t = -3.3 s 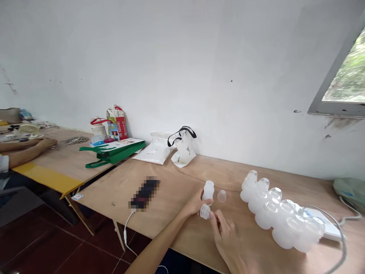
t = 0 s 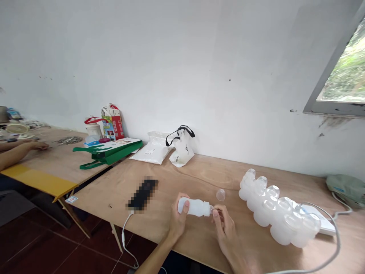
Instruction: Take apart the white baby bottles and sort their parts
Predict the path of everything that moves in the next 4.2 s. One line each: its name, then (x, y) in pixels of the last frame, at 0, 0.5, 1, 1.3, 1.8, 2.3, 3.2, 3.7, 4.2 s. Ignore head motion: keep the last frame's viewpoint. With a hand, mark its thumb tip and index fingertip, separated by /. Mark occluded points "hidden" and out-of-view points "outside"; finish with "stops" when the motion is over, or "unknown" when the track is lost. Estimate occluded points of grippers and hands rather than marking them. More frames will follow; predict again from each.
white baby bottle body: (193, 207) (193, 208) (193, 206) (192, 200) (193, 199) (194, 199) (193, 199) (192, 199) (194, 205)
bottle nipple with screw ring: (208, 209) (207, 210) (207, 209) (205, 198) (205, 196) (207, 197) (206, 197) (206, 197) (208, 207)
clear dome bottle cap: (221, 195) (221, 195) (221, 195) (221, 195) (219, 193) (219, 193) (217, 204) (214, 207) (215, 210)
left hand: (188, 199)/(189, 202) (188, 200)/(189, 203) (188, 199)/(189, 202) (186, 196)/(186, 196) (187, 196)/(187, 195) (189, 197)/(188, 195) (188, 197)/(187, 195) (188, 197)/(187, 195) (191, 199)/(189, 198)
right hand: (215, 212)/(212, 217) (214, 212)/(209, 215) (214, 211)/(209, 211) (216, 206)/(213, 197) (221, 210)/(218, 196) (221, 209)/(218, 192) (219, 205)/(216, 207) (212, 212)/(212, 205) (212, 214)/(207, 205)

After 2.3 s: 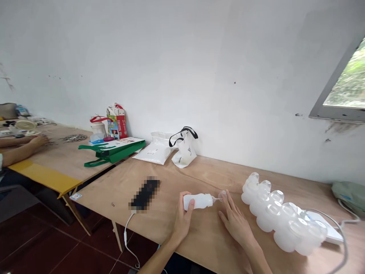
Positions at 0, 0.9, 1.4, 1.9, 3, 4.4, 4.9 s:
white baby bottle body: (197, 201) (196, 201) (195, 201) (197, 207) (209, 225) (213, 220) (217, 214)
bottle nipple with screw ring: (210, 199) (209, 200) (209, 199) (212, 210) (227, 228) (230, 217) (224, 211)
clear dome bottle cap: (222, 196) (221, 207) (218, 210) (219, 213) (231, 227) (236, 216) (230, 210)
left hand: (192, 198)/(190, 197) (192, 198)/(190, 197) (191, 199)/(190, 196) (194, 201)/(192, 200) (212, 222)/(204, 217) (218, 231)/(212, 217) (203, 217)/(202, 206)
right hand: (224, 213)/(221, 194) (222, 208)/(219, 210) (215, 215)/(215, 208) (216, 216)/(211, 207) (232, 212)/(231, 230) (230, 206)/(229, 214) (223, 213)/(224, 206)

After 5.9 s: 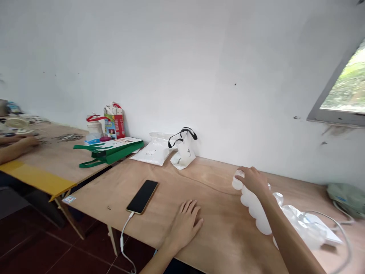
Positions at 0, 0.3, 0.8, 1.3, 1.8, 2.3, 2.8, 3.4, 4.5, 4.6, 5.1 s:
right hand: (239, 176)/(237, 174) (242, 177)/(240, 175) (218, 211)/(215, 206) (209, 225)/(204, 212) stops

